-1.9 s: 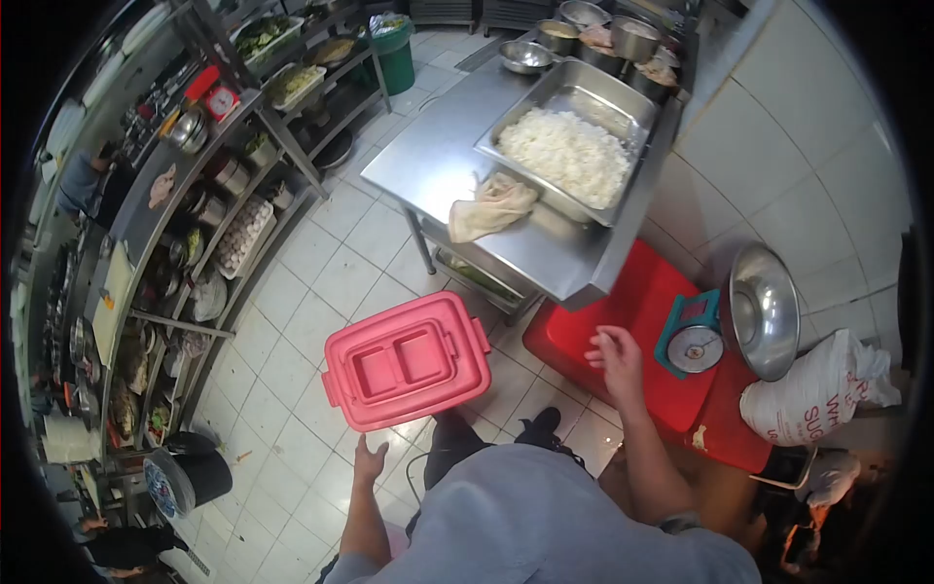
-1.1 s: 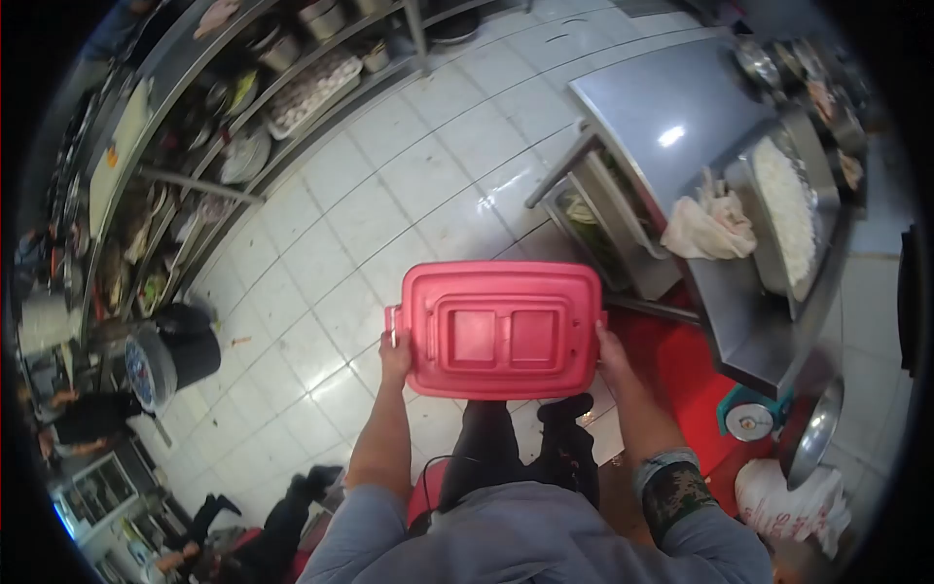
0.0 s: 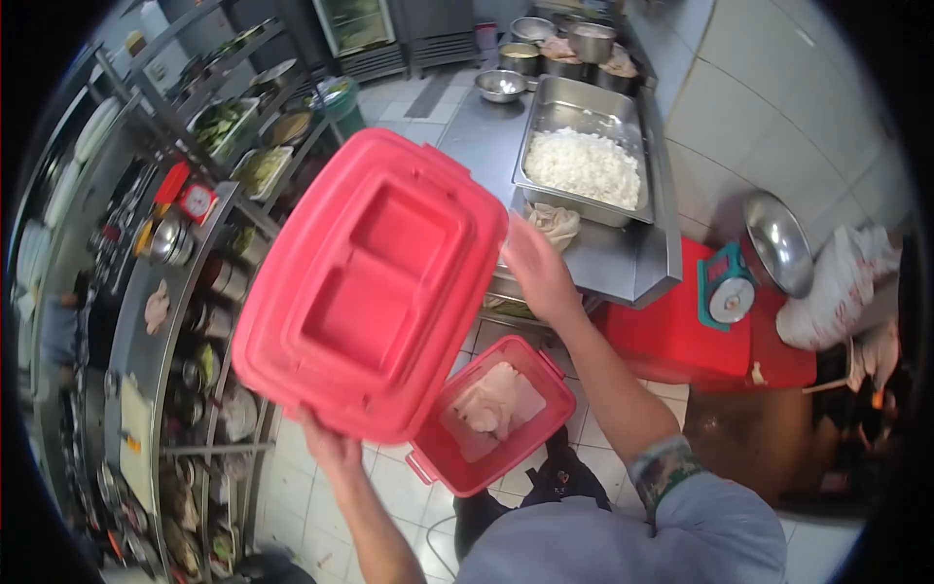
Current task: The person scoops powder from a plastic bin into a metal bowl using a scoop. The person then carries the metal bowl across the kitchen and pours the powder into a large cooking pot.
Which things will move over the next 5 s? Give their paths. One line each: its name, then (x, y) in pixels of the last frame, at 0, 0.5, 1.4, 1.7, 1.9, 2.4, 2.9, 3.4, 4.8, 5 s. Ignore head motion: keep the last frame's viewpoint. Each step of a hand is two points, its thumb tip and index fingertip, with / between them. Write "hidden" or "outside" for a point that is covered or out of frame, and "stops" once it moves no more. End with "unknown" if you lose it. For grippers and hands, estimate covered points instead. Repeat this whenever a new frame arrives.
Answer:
red plastic lid: (374, 285) (454, 176) (464, 188) (453, 188) stops
red plastic bin: (490, 415) (490, 415) (504, 415) (504, 413) (498, 412) (570, 434) (674, 443) (720, 432) (707, 433) (706, 432)
metal scoop: (483, 420) (483, 420) (483, 420) (483, 420) (483, 420) (483, 420) (483, 420) (483, 420) (483, 420) (655, 425)
left hand: (293, 406)/(308, 381) (409, 213)/(424, 213) (428, 238)/(414, 266) (424, 339)/(420, 347) (433, 424)/(414, 402) (497, 427)/(494, 404) (636, 406)/(644, 395) (692, 390)/(703, 382) stops
right hand: (504, 247)/(512, 222) (589, 532)/(595, 530) (541, 438)/(558, 440) (541, 425)/(551, 430) (544, 428)/(554, 430) (601, 459)/(605, 461) (678, 482)/(676, 488) (724, 461)/(731, 470) (673, 435)/(669, 441) (668, 429)/(660, 431)

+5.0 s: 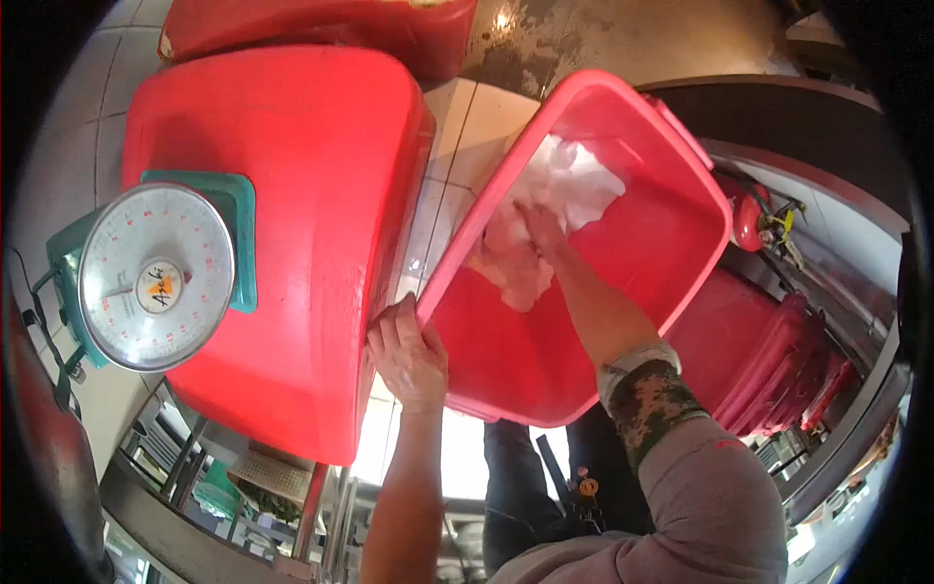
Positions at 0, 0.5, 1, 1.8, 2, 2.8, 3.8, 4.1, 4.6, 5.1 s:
red plastic bin: (569, 251) (565, 255) (565, 258) (563, 255) (556, 257) (565, 286) stops
metal scoop: (508, 234) (514, 232) (503, 244) (523, 227) (515, 245) (609, 302) hidden hidden hidden hidden
left hand: (424, 316)/(406, 296) (424, 319)/(408, 294) (420, 323)/(406, 298) (419, 324)/(407, 296) (419, 326)/(405, 297) (398, 450)/(341, 420) (87, 522)/(64, 485) unknown
right hand: (525, 204)/(525, 213) (534, 240)/(532, 240) (504, 272)/(505, 266) (531, 204)/(530, 204) (522, 238)/(519, 240) (683, 316)/(681, 297) unknown

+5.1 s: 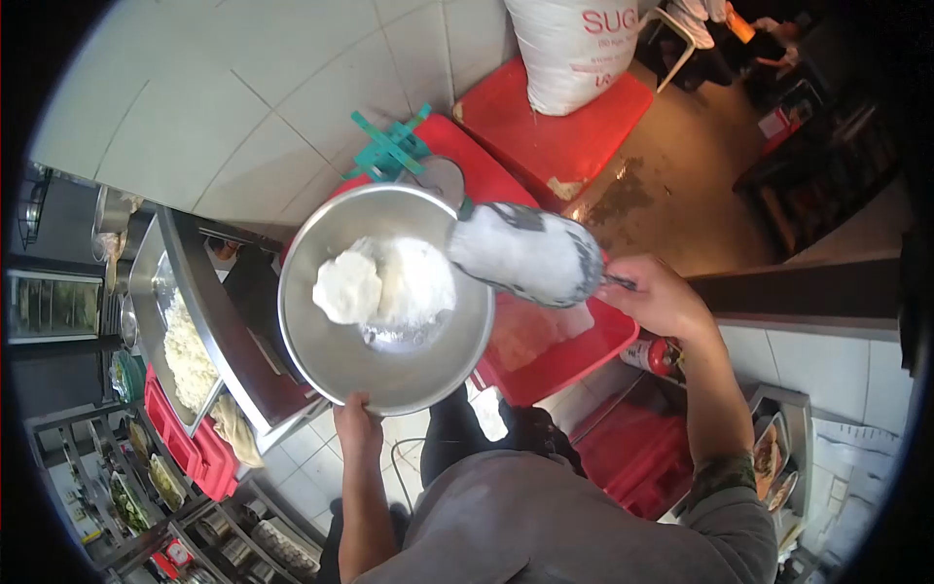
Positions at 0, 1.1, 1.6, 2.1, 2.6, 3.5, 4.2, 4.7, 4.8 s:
red plastic bin: (552, 339) (539, 323) (542, 323) (550, 332) (550, 332) (550, 322) (545, 301) stops
metal scoop: (531, 255) (536, 324) (516, 334) (555, 327) (464, 319) (579, 308) (537, 326) (514, 330) (513, 329)
large metal bowl: (387, 298) (395, 302) (395, 302) (395, 302) (414, 296) stops
left hand: (362, 392)/(357, 377) (491, 346)/(465, 339) (491, 345)/(467, 337) (413, 385)/(399, 381) (419, 367)/(401, 355) (495, 340)/(469, 334) (491, 339)/(460, 328) stops
right hand: (601, 294)/(607, 291) (546, 329)/(548, 322) (540, 334)/(540, 333) (588, 338)/(592, 335) (510, 322)/(511, 319) (593, 315)/(595, 317) (547, 314)/(547, 310) (536, 326)/(534, 326) (539, 328)/(538, 327)

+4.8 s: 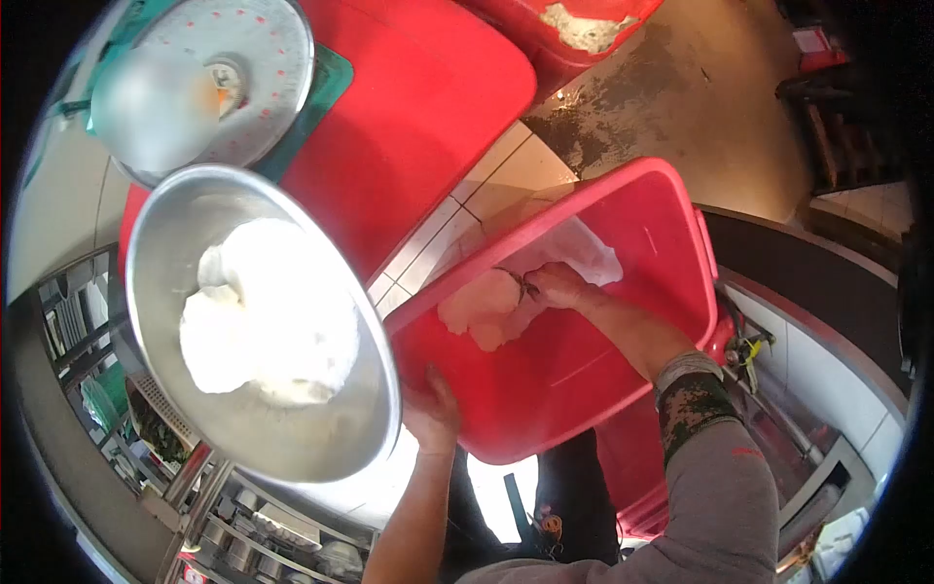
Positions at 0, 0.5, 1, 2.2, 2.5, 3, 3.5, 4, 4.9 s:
red plastic bin: (555, 314) (596, 394) (535, 530) (552, 307) (542, 292) (557, 313) (574, 349) (560, 345) (560, 345)
metal scoop: (489, 296) (575, 331) (531, 485) (542, 254) (525, 270) (494, 298) (610, 335) (295, 486) (693, 483)
left hand: (435, 367)/(375, 354) (445, 395)/(378, 373) (269, 482)/(261, 450) (444, 367)/(376, 353) (439, 366)/(370, 353) (436, 366)/(376, 352) (442, 458)/(366, 421) (274, 474)/(261, 442) unknown
right hand: (535, 293)/(534, 289) (644, 346)/(641, 333) (673, 528)/(693, 489) (564, 250)/(558, 249) (510, 266)/(506, 265) (535, 300)/(537, 294) (684, 366)/(684, 347) outside/(509, 556) (761, 528)/(768, 498)

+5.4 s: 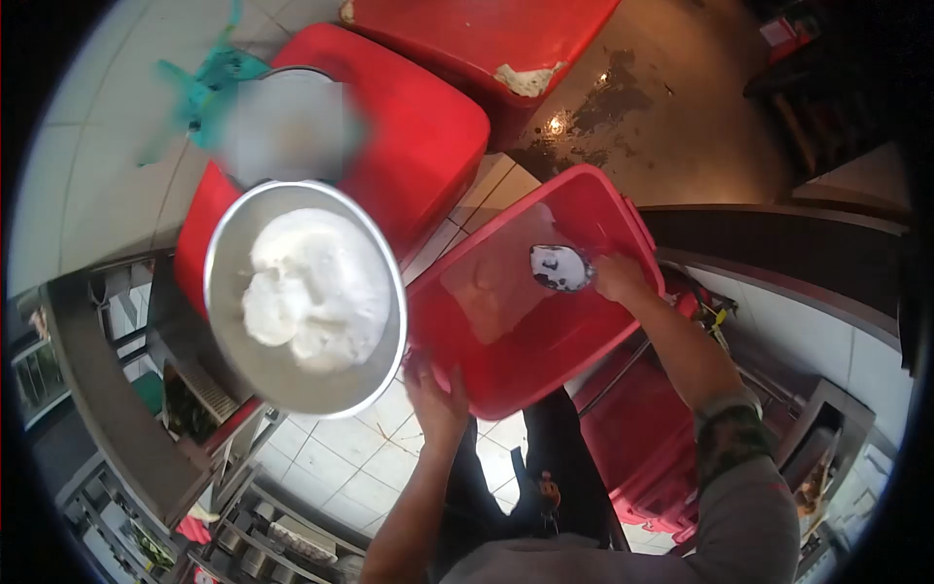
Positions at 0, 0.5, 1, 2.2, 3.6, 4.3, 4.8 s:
red plastic bin: (528, 292) (519, 282) (521, 284) (462, 388) (501, 267) (500, 278) (482, 318)
metal scoop: (560, 267) (498, 274) (489, 293) (391, 313) (501, 298) (462, 293) (512, 293)
left hand: (458, 369)/(424, 346) (456, 346)/(415, 329) (451, 345)/(418, 324) outside (437, 339)/(395, 331) (409, 359)/(401, 354) (389, 419)/(343, 398)
right hand: (599, 272)/(601, 272) (510, 252)/(504, 254) (519, 289)/(522, 286) (477, 357)/(493, 340) (510, 277)/(510, 280) (494, 282)/(493, 275) (598, 307)/(606, 288)

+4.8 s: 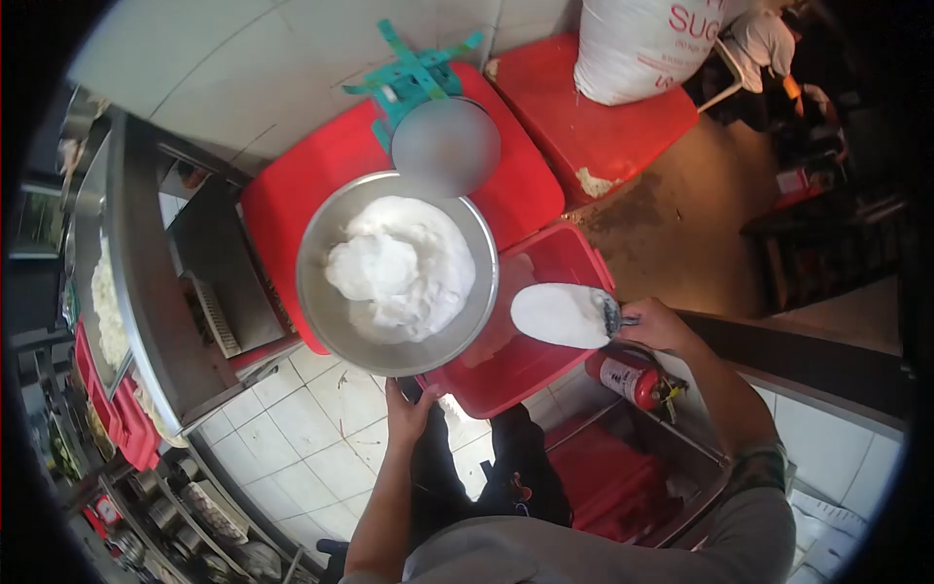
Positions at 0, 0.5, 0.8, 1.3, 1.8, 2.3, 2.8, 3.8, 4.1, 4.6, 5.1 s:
red plastic bin: (518, 324) (518, 324) (518, 324) (535, 312) (540, 315) (534, 296) (538, 301) (519, 347) (519, 347) (519, 347) (537, 303)
metal scoop: (566, 315) (390, 282) (530, 285) (544, 303) (524, 303) (489, 312) (467, 316) (564, 303) (417, 284) (523, 288) (532, 280)
left hand: (436, 388)/(395, 363) (382, 365)/(349, 350) (385, 377)/(354, 365) (460, 364)/(449, 357) (448, 386)/(441, 369) (452, 358)/(436, 354) (457, 361)/(442, 355) (383, 381)/(341, 365) (376, 367)/(338, 349) (388, 385)/(357, 372) (459, 359)/(442, 350)
right hand: (618, 334)/(622, 327) (437, 285)/(453, 280) (603, 307)/(602, 299) (558, 303)/(560, 299) (532, 299)/(528, 294) (507, 321)/(510, 319) (494, 316)/(491, 315) (627, 336)/(632, 327) (490, 287)/(499, 272) (612, 300)/(616, 286) (541, 282)/(541, 277)

